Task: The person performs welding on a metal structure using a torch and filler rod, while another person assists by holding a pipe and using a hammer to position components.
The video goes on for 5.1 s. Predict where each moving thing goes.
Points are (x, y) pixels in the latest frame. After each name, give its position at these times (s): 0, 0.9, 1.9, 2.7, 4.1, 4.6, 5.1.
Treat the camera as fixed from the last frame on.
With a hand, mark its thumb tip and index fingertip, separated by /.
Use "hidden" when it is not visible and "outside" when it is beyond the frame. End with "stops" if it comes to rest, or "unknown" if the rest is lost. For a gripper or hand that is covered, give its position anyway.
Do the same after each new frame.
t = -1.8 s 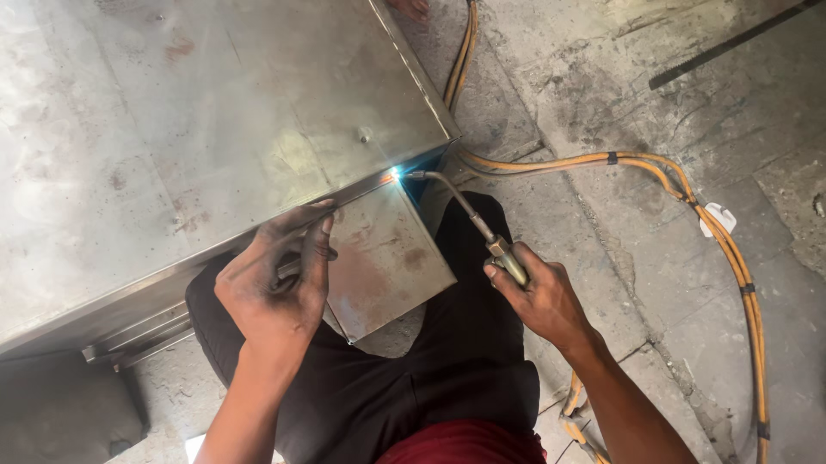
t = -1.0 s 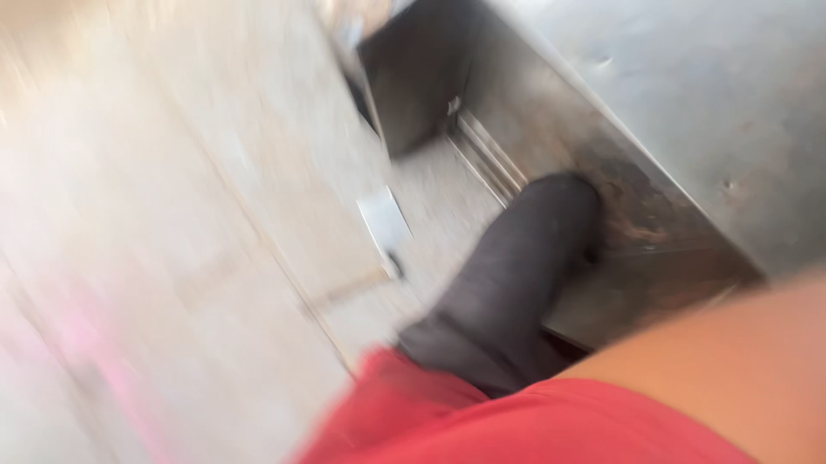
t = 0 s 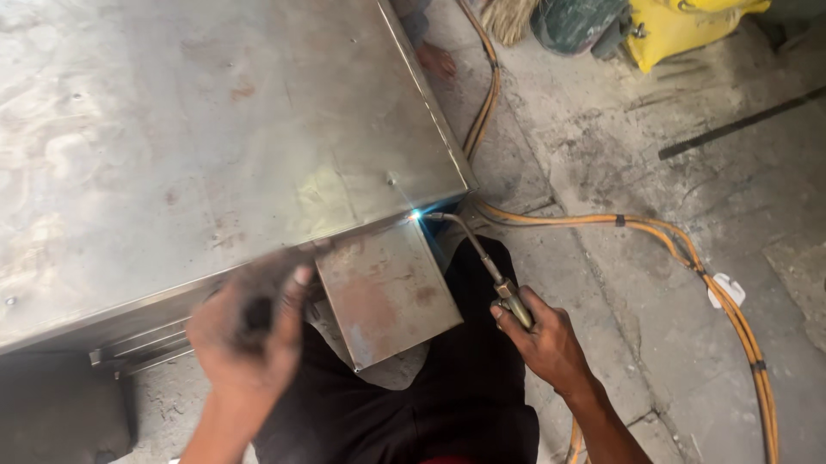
thin metal filler rod: (297, 253) (309, 247) (304, 237) (306, 227) (308, 234) (308, 239) (317, 245)
left hand: (296, 256)/(292, 244) (330, 245)/(333, 249) (325, 237)/(322, 226) (327, 228)/(329, 218) (328, 234)/(331, 236) (332, 238)/(332, 227) (334, 240)/(335, 225)

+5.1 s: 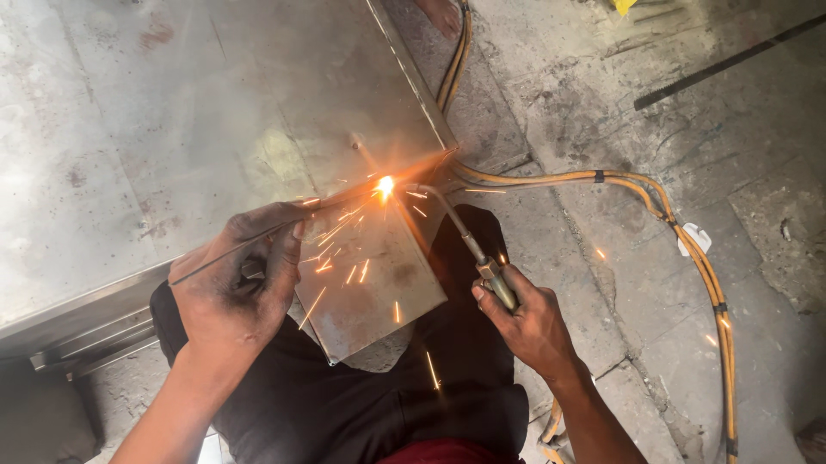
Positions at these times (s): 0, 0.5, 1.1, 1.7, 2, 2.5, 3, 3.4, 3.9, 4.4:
thin metal filler rod: (274, 228) (278, 232) (282, 246) stops
left hand: (295, 222)/(294, 203) (291, 230)/(286, 212) (287, 246)/(277, 232) (289, 248)/(279, 234) (291, 251)/(281, 230) (290, 248)/(283, 236) stops
right hand: (478, 291)/(484, 274) (477, 294)/(483, 280) (475, 295)/(482, 291) (475, 297)/(484, 292) (475, 296)/(484, 288) (472, 295)/(482, 285) stops

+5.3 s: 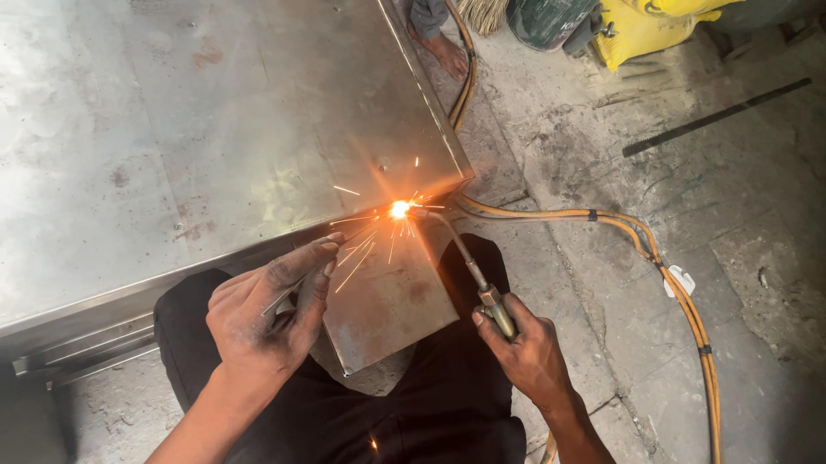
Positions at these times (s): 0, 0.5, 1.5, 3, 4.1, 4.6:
gas welding torch: (483, 285) (483, 285) (481, 287) (580, 240) (446, 238) (434, 246)
thin metal filler rod: (323, 255) (323, 255) (328, 256) (95, 354) (221, 340) (220, 345)
left hand: (326, 260)/(325, 244) (329, 260)/(324, 246) (333, 259)/(332, 244) (133, 368)/(126, 356) (219, 354)/(211, 338) (228, 354)/(216, 341)
right hand: (477, 317)/(486, 310) (475, 316)/(482, 307) (476, 319)/(486, 311) (557, 280)/(581, 277) (466, 262)/(464, 235) (453, 269)/(447, 244)

